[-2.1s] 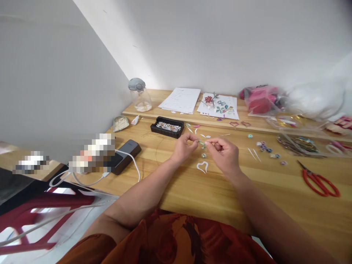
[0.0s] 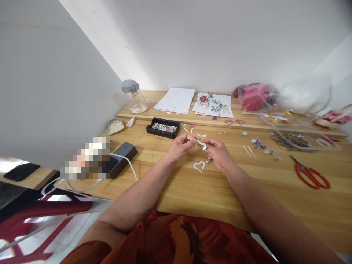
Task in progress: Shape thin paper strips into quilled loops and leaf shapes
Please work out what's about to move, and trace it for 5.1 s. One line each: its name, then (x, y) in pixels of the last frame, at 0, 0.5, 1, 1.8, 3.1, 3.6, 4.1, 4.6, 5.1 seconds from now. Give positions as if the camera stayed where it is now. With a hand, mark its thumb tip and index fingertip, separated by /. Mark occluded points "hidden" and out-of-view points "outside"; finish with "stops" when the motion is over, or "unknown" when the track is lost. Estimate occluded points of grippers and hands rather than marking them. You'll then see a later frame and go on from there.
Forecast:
pale green and white strip on thin wire: (202, 144) (197, 139) (194, 137) (191, 137) (194, 137) (193, 137) (194, 138) (191, 133) (196, 138)
small round teal bead: (207, 161) (195, 161) stops
left hand: (198, 140)/(194, 143) (192, 135)/(189, 138) (188, 132)/(185, 136) (186, 132)/(182, 135) (188, 133)/(185, 136) (187, 133)/(184, 136) (188, 134)/(185, 137) (184, 131)/(182, 135) (189, 134)/(186, 138)

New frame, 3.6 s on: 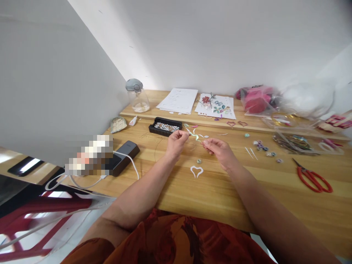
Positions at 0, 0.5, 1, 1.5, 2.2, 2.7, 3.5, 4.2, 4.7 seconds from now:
left hand: (190, 133)/(187, 136) (191, 134)/(188, 137) (187, 131)/(185, 135) (192, 135)/(189, 138) (196, 137)/(192, 141) (191, 135)/(188, 139) (195, 137)/(192, 139) stops

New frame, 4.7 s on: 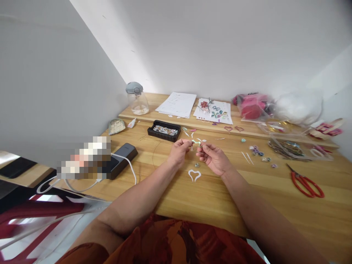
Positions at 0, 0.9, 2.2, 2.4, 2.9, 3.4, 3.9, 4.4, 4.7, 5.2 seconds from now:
pale green and white strip on thin wire: (197, 143) (201, 146) (202, 148) (203, 148) (198, 142) (188, 136) (180, 133) (176, 130) (173, 128) (171, 128)
left hand: (193, 141)/(190, 145) (196, 142)/(193, 145) (199, 143)/(194, 146) (199, 144)/(194, 147) (192, 140)/(189, 144) (183, 136)/(181, 140) (177, 133)/(175, 136) (174, 131)/(173, 133) (172, 130)/(170, 130) (170, 129)/(169, 130)
right hand: (204, 147)/(201, 146) (204, 150)/(205, 150) (205, 151)/(206, 150) (205, 151)/(207, 151) (205, 146)/(202, 142) (196, 150)/(195, 153) (193, 158)/(195, 157) (198, 162)/(201, 162) (200, 162)/(202, 164) (196, 165)/(200, 164)

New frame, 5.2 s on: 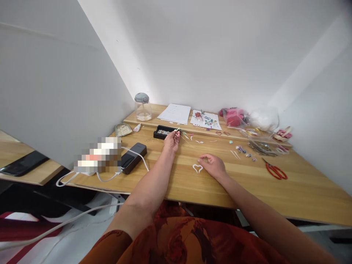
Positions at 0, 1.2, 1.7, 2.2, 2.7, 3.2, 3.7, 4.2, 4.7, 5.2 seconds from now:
pale green and white strip on thin wire: (177, 131) (186, 134) (188, 134) (188, 134) (187, 134) (187, 135) (186, 135) (186, 135) (183, 135) (181, 133)
left hand: (176, 132)/(175, 132) (185, 134)/(184, 134) (186, 134)/(186, 134) (185, 134)/(186, 133) (186, 134)/(188, 134) (187, 135)/(187, 135) (186, 135)/(185, 135) (184, 135)/(184, 135) (181, 135)/(180, 135) (179, 134)/(179, 134)
right hand: (199, 160)/(201, 160) (219, 155)/(219, 156) (219, 154)/(220, 155) (220, 154)/(220, 155) (220, 155)/(220, 156) (220, 155)/(220, 155) (220, 155)/(221, 155) (221, 155)/(222, 152) (223, 156)/(223, 151) (226, 156)/(224, 155)

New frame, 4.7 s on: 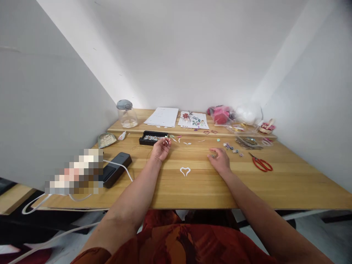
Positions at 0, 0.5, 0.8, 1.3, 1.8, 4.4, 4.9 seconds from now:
pale green and white strip on thin wire: (168, 138) (166, 137) (165, 137) (167, 138) (167, 138) (169, 147) (168, 146)
left hand: (166, 138)/(165, 138) (164, 138)/(164, 138) (164, 138)/(164, 137) (165, 139)/(164, 138) (165, 139)/(165, 139) (168, 147)/(167, 147) (167, 146)/(167, 147)
right hand: (210, 155)/(210, 150) (213, 155)/(211, 154) (214, 155)/(213, 154) (220, 155)/(219, 153) (221, 154)/(219, 153) unknown

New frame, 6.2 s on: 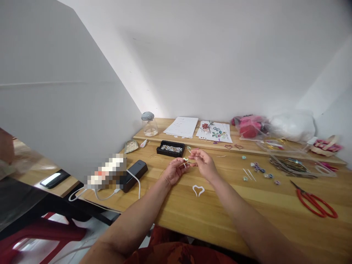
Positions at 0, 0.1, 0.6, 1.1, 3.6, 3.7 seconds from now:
pale green and white strip on thin wire: (186, 161) (186, 160) (187, 161) (194, 159) (198, 156) (198, 156)
right hand: (194, 156)/(192, 153) (191, 158)/(189, 154) (187, 161)/(187, 158) (189, 161)/(191, 161) (196, 155)/(197, 159) (196, 155)/(197, 159)

